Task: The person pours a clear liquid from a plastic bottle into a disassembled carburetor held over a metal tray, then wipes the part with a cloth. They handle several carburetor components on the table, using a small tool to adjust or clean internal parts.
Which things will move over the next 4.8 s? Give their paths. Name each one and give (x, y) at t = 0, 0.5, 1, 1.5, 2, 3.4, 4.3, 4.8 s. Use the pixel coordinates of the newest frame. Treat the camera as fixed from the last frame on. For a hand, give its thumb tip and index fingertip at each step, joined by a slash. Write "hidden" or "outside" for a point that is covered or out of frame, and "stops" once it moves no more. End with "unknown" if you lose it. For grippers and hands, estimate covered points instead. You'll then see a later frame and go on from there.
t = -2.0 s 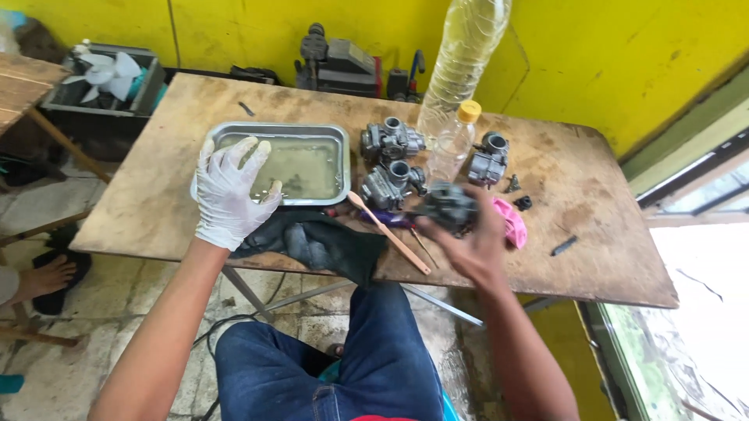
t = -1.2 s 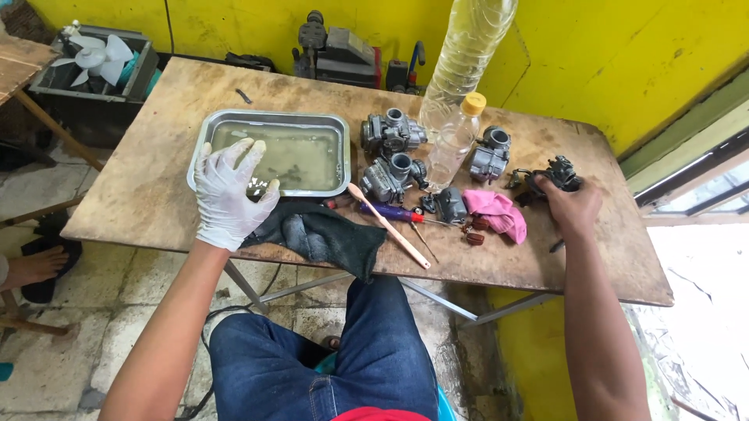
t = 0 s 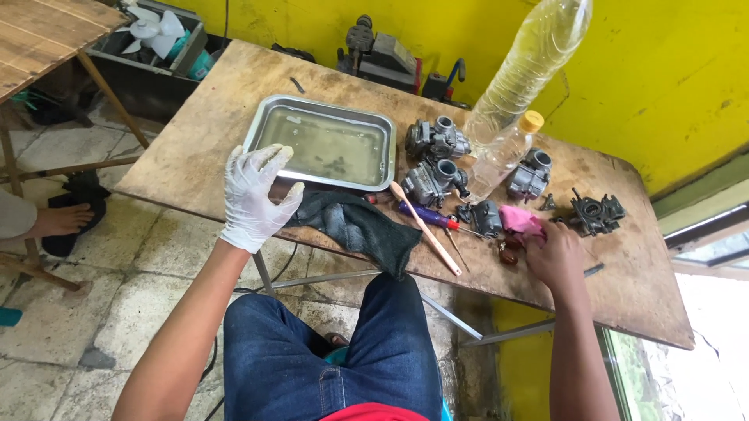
dark open carburetor body: (597, 213) (597, 213) (597, 213) (597, 213) (597, 213) (597, 213) (628, 212) (410, 230)
pink cloth: (522, 222) (583, 217) (388, 212) (335, 230) (365, 238) (553, 258) stops
left hand: (304, 186)/(292, 151) (307, 186)/(293, 146) (409, 228)/(391, 178) (347, 211)/(334, 191) (361, 223)/(364, 207) (347, 252)/(371, 226) (309, 253)/(333, 222) (311, 254)/(319, 227)
right hand: (525, 239)/(535, 227) (605, 226)/(598, 225) (389, 226)/(365, 244) (355, 245)/(357, 190) (363, 270)/(356, 238) (622, 220)/(649, 209) (601, 208)/(655, 189) (394, 256)/(407, 195)

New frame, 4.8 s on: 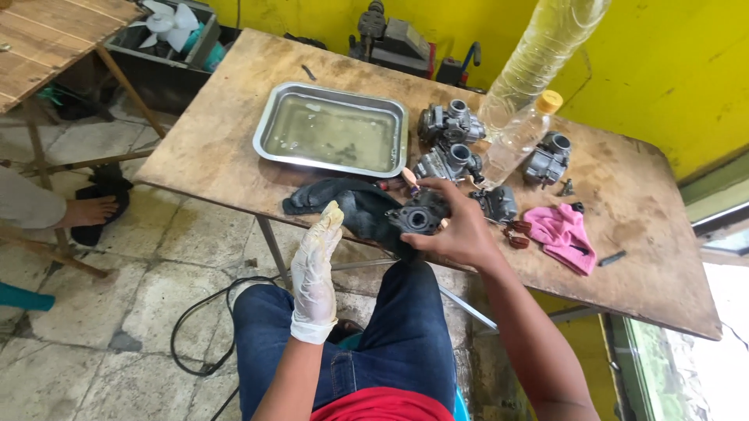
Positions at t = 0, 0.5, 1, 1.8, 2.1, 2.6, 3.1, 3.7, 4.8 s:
dark open carburetor body: (419, 214) (402, 206) (389, 210) (386, 209) (367, 201) (381, 198) (383, 194) (380, 197) (375, 205)
reddish-brown carburetor float: (517, 235) (517, 235) (517, 235) (517, 235) (517, 235) (517, 235) (517, 235) (522, 233) (384, 185)
left hand: (321, 239)/(329, 213) (335, 234)/(331, 206) (345, 235)/(334, 205) (353, 234)/(338, 203) (351, 230)/(333, 197) (373, 214)/(349, 179) (381, 208)/(365, 175) (382, 214)/(365, 180) (380, 219)/(367, 187)
right hand: (404, 243)/(417, 181) (398, 236)/(404, 178) (383, 240)/(389, 191) (401, 227)/(387, 188) (361, 221)/(359, 186) (421, 172)/(406, 161) (522, 206)/(512, 191) (517, 249)/(517, 223) (409, 190)/(376, 174)

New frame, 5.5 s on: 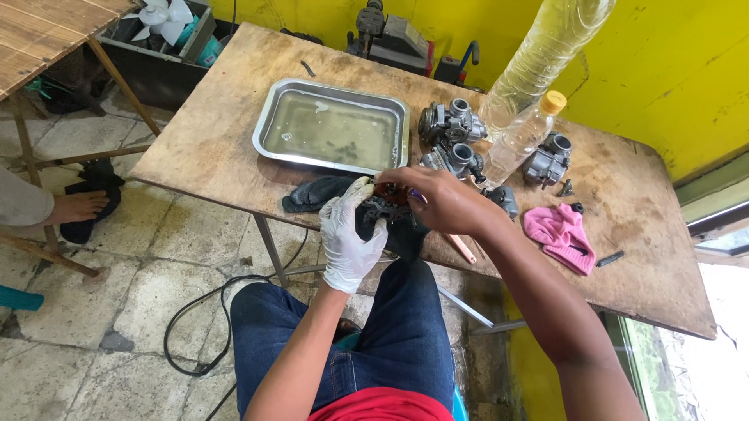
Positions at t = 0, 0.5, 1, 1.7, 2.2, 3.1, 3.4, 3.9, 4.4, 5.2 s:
dark open carburetor body: (382, 209) (385, 202) (387, 201) stops
reddish-brown carburetor float: (392, 193) (388, 191) (392, 191) (393, 191) (393, 190) (386, 174) (387, 176) (385, 179) (383, 178) (380, 175)
blue and red screwdriver: (455, 204) (455, 204) (455, 204) (455, 206) (450, 214) (451, 219) (457, 229) (445, 214) stops
right hand: (417, 197)/(379, 181) (450, 186)/(436, 167) (550, 218)/(544, 206) (491, 235)/(488, 227) (471, 253)/(472, 244) (483, 261)/(487, 255) (484, 260)/(489, 253) (475, 215)/(473, 211) (359, 145)/(365, 159) (351, 156)/(353, 163)

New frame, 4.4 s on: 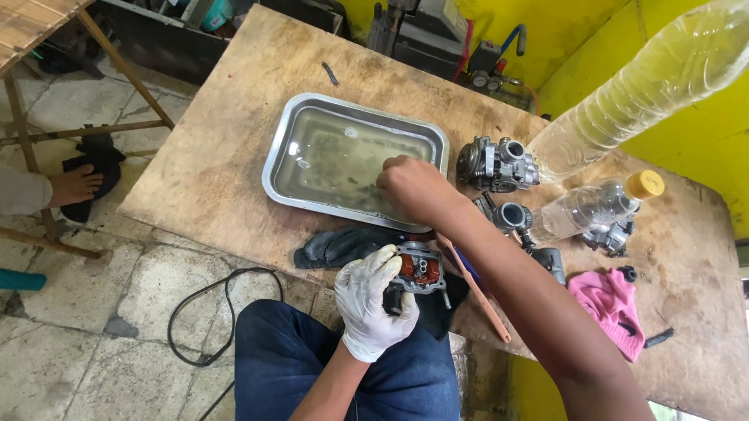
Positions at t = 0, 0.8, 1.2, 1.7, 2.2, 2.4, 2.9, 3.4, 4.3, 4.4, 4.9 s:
right hand: (386, 183)/(391, 198) (375, 194)/(376, 201) (373, 192)/(372, 200) (374, 191)/(375, 189) (402, 202)/(401, 199) (479, 247)/(476, 242) (523, 281)/(525, 277) (516, 279)/(518, 272) (439, 275)/(428, 271) (426, 278)/(423, 268) (415, 280)/(420, 274)

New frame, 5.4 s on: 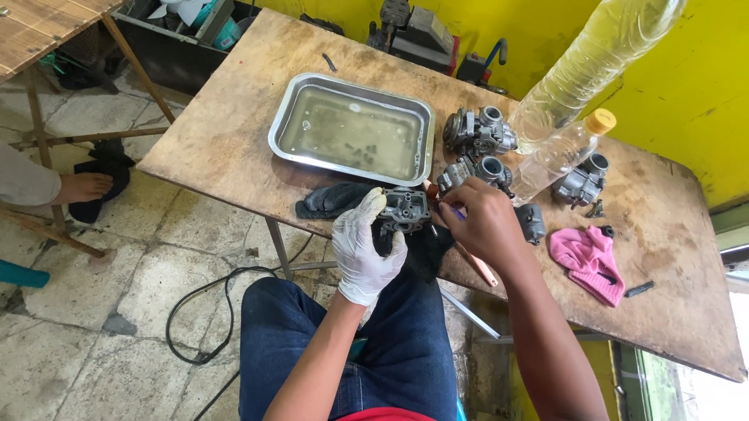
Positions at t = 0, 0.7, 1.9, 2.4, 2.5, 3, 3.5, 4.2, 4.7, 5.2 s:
dark open carburetor body: (403, 210) (401, 212) (406, 214) (403, 214) (404, 214) (425, 221) (471, 228) stops
tiny metal float needle valve: hidden hidden (422, 200) (418, 192) (420, 191) (435, 196) (433, 204) (437, 208) hidden hidden
left hand: (398, 231)/(383, 197) (398, 229)/(384, 197) (397, 229)/(380, 192) (399, 230)/(367, 186) (400, 231)/(361, 184) (402, 213)/(381, 182) (436, 213)/(431, 199) (434, 212)/(431, 205) (433, 208)/(433, 199) (417, 207)/(421, 197)
right hand: (439, 209)/(445, 207) (452, 213)/(436, 208) (427, 205)/(424, 187) (424, 196)/(420, 185) (428, 197)/(425, 184) (442, 200)/(441, 192) (438, 206)/(437, 203) (445, 212)/(439, 209) (452, 210)/(450, 204) (431, 237)/(430, 231)

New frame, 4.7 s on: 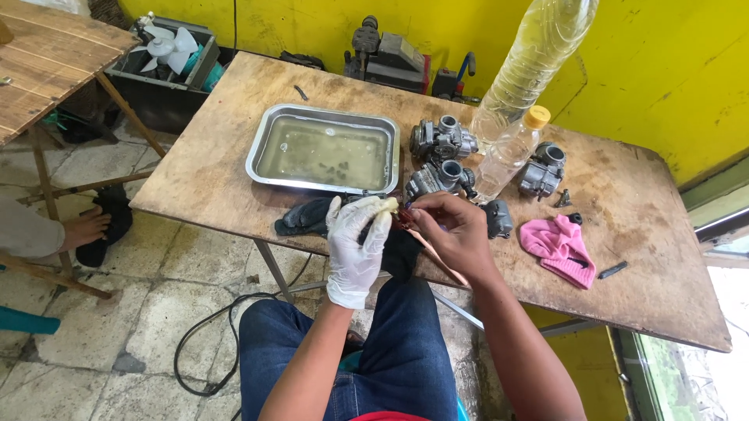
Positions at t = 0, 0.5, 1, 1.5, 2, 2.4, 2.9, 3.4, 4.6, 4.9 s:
reddish-brown carburetor float: (404, 218) (399, 222) (397, 216) (405, 218) (397, 221) (387, 216) (379, 214) (379, 217) (386, 219) (387, 219)
tiny metal float needle valve: hidden hidden hidden hidden hidden (410, 209) (397, 213) stops
left hand: (392, 212)/(392, 204) (377, 212)/(381, 203) (374, 215)/(375, 204) (401, 224)/(386, 194) (401, 230)/(399, 213) (383, 218)/(385, 206) (368, 212)/(374, 205) (373, 212)/(380, 206) (379, 221)/(380, 213) (380, 221)/(381, 212)
right hand: (412, 212)/(409, 206) (402, 240)/(401, 236) (406, 231)/(405, 225) (414, 239)/(413, 235) (408, 237)/(405, 235) (421, 220)/(424, 214) (411, 220)/(413, 211) (406, 222)/(411, 199) (400, 220)/(408, 211) (400, 219)/(406, 213)

